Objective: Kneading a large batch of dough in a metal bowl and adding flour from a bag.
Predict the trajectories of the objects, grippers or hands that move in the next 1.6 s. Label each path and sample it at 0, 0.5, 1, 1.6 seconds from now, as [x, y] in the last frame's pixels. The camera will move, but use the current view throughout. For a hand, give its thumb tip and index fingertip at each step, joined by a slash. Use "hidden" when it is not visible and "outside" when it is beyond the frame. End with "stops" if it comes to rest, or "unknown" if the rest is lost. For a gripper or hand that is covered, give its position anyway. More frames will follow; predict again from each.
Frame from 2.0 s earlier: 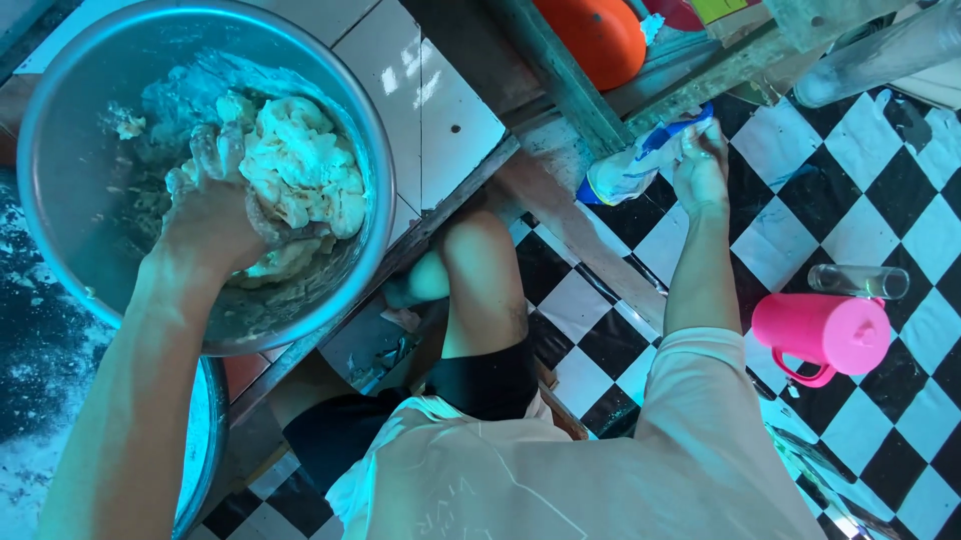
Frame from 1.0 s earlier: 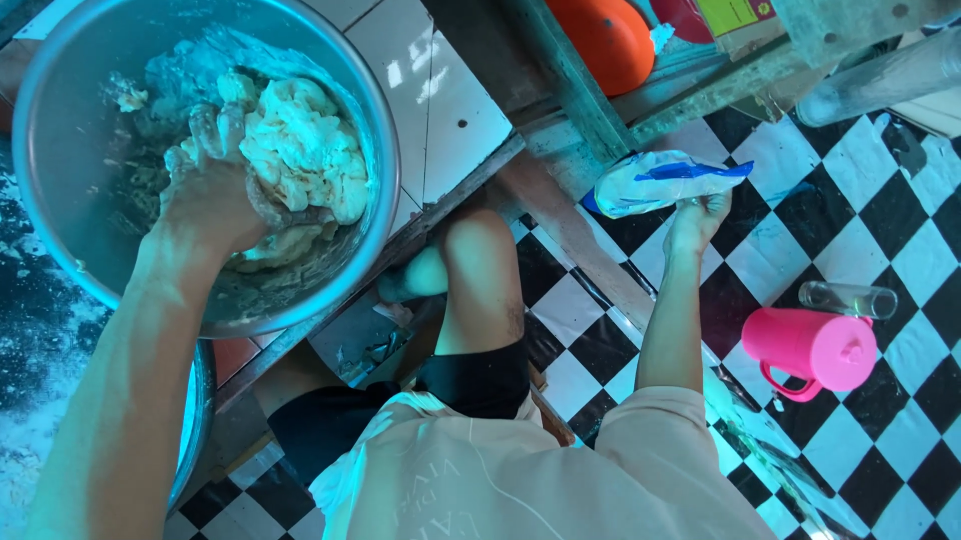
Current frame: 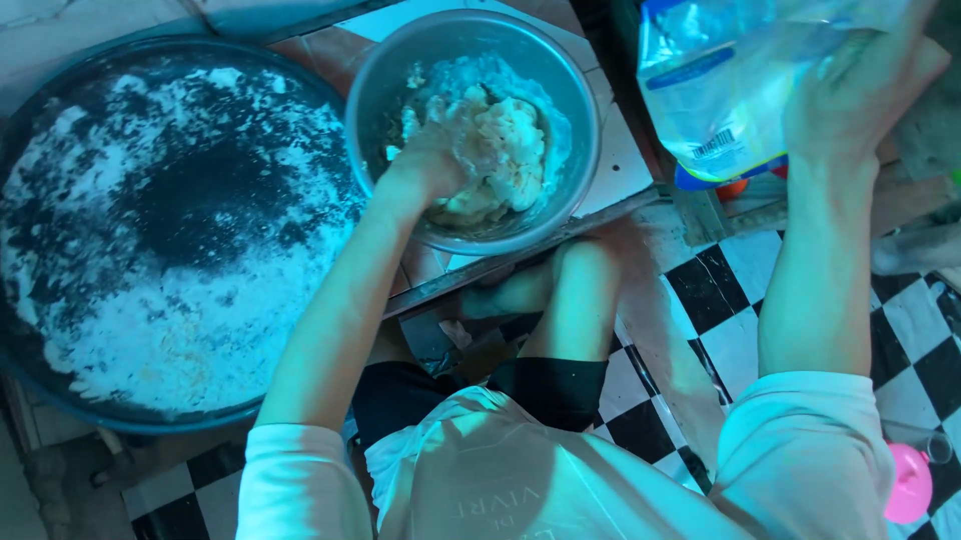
blue and white plastic flour bag: [736, 83] [618, 83] [609, 95] [628, 92]
left hand: [495, 154]/[482, 107] [466, 197]/[471, 122] [471, 198]/[474, 124] [475, 195]/[476, 119]
right hand: [871, 9]/outside outside [665, 47]/[633, 15] [706, 72]/[685, 43]

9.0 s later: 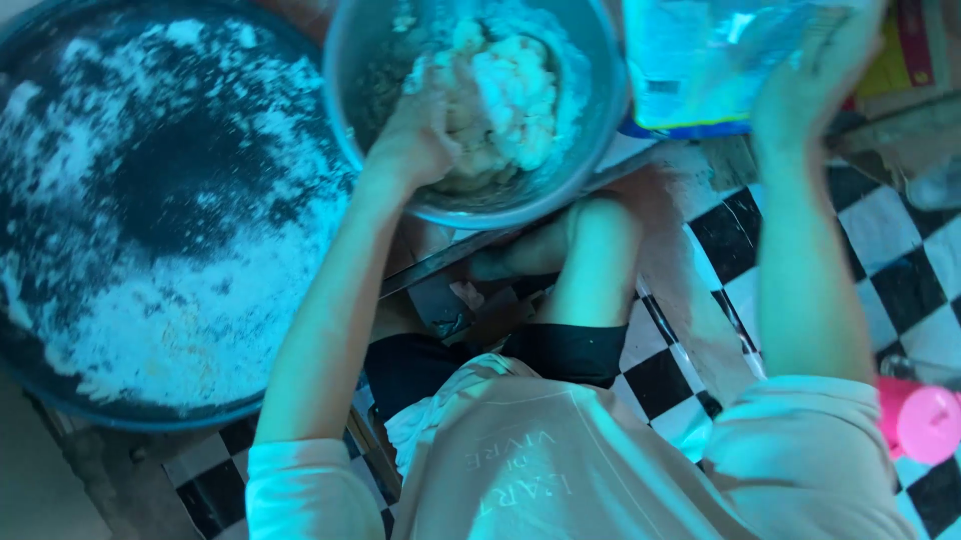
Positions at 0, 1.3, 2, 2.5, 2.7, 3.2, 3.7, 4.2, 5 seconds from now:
blue and white plastic flour bag: [718, 63] [781, 202] [797, 193] stops
lump of dough: [493, 102] [489, 102] [483, 102] [480, 107] [473, 107] [491, 93] [481, 112] [472, 113] [490, 115]
metal mixing bowl: [475, 87] [475, 87] [462, 88] [468, 87] [467, 91] [472, 58] [465, 97] [468, 76] [475, 98]
left hand: [459, 144]/[440, 60] [483, 162]/[465, 94] [486, 130]/[499, 41] [465, 136]/[477, 76] [436, 184]/[474, 121] [460, 133]/[503, 41] [470, 187]/[483, 69] [499, 164]/[502, 120] [481, 115]/[504, 95]
right hand: [839, 10]/outside [839, 179]/[831, 196] [716, 90]/[717, 73] [572, 9]/outside [569, 13]/outside [565, 4]/outside [571, 24]/outside [564, 18]/outside [576, 26]/outside

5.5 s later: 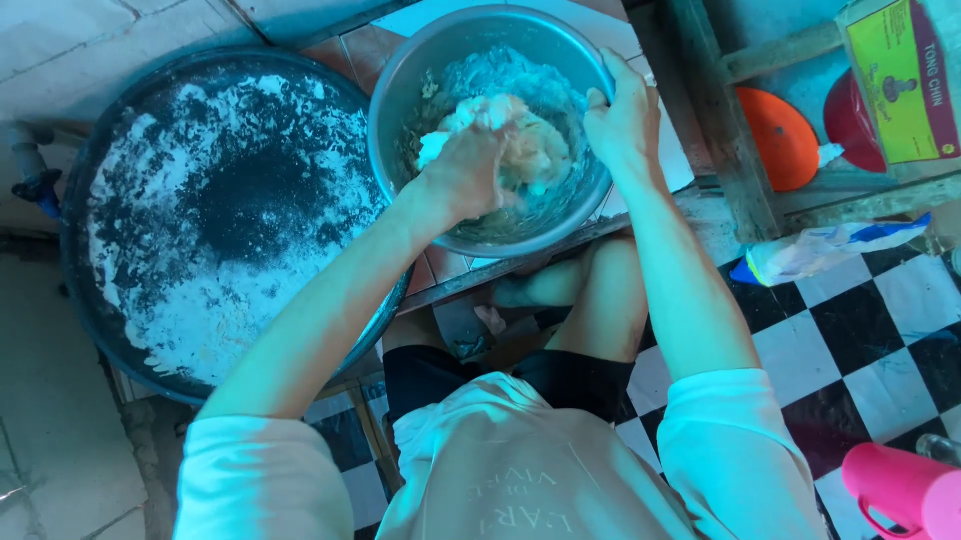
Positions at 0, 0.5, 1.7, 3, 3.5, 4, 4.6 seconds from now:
lump of dough: [503, 144] [506, 152] [504, 184] [513, 150] [531, 137] [524, 158] [517, 154]
metal mixing bowl: [493, 131] [495, 139] [499, 150] [510, 132] [513, 116] [506, 123] [506, 124]
left hand: [525, 206]/[516, 128] [467, 151]/[525, 99] [490, 192]/[522, 181] [498, 188]/[494, 100] [511, 143]/[516, 81] [519, 194]/[546, 136] [460, 195]/[488, 111]
right hand: [595, 90]/[606, 46] [597, 94]/[603, 48] [599, 111]/[604, 64] [616, 104]/[633, 50] [612, 94]/[625, 42] [614, 107]/[618, 58] [605, 100]/[612, 50]

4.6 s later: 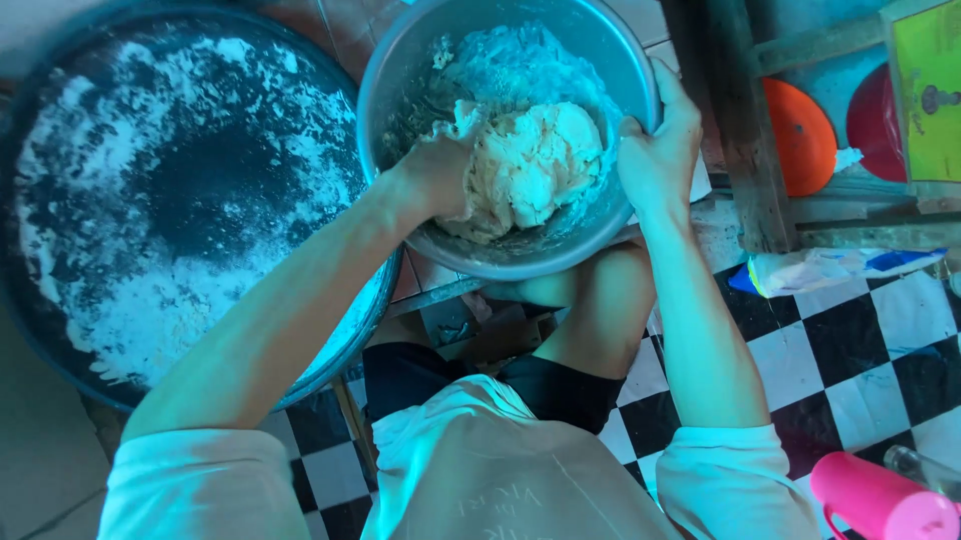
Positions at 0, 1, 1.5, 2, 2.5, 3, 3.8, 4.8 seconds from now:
lump of dough: [518, 162] [531, 147] [500, 115] [496, 131] [497, 171] [499, 172] [522, 180] [531, 125]
metal mixing bowl: [509, 132] [495, 143] [496, 147] [494, 136] [494, 152] [498, 149] [498, 148] [495, 162]
left hand: [452, 206]/[488, 110] [517, 106]/[520, 92] [523, 182]/[572, 139] [510, 140]/[544, 72] [520, 217]/[545, 148] [494, 209]/[535, 155] [505, 198]/[493, 117] [554, 123]/[509, 85]
right hand: [626, 115]/[640, 57] [607, 125]/[600, 76] [609, 127]/[628, 62] [606, 126]/[621, 57] [611, 129]/[615, 73] [610, 132]/[616, 78] [611, 127]/[615, 74] [618, 148]/[614, 81]

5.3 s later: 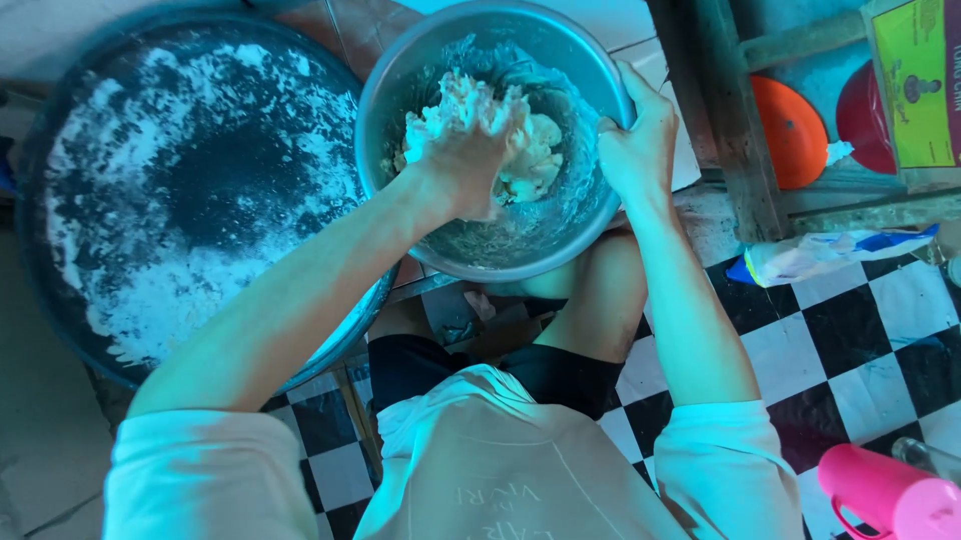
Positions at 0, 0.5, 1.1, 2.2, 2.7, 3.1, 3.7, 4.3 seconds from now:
lump of dough: [493, 144] [484, 139] [514, 118] [515, 153] [536, 134] [525, 131] [498, 142] [514, 141]
metal mixing bowl: [497, 141] [495, 126] [513, 140] [514, 133] [510, 125] [505, 133] [494, 146] [491, 130]
left hand: [499, 221]/[529, 133] [557, 172]/[551, 89] [541, 96]/[515, 87] [516, 228]/[524, 111] [502, 117]/[548, 67] [509, 171]/[530, 67] [519, 164]/[549, 125] [530, 162]/[535, 90]
right hand: [605, 118]/[598, 66] [602, 102]/[596, 50] [625, 116]/[620, 64] [613, 110]/[629, 48] [621, 112]/[628, 49] [622, 113]/[639, 54] [600, 111]/[602, 48] [594, 97]/[590, 46]

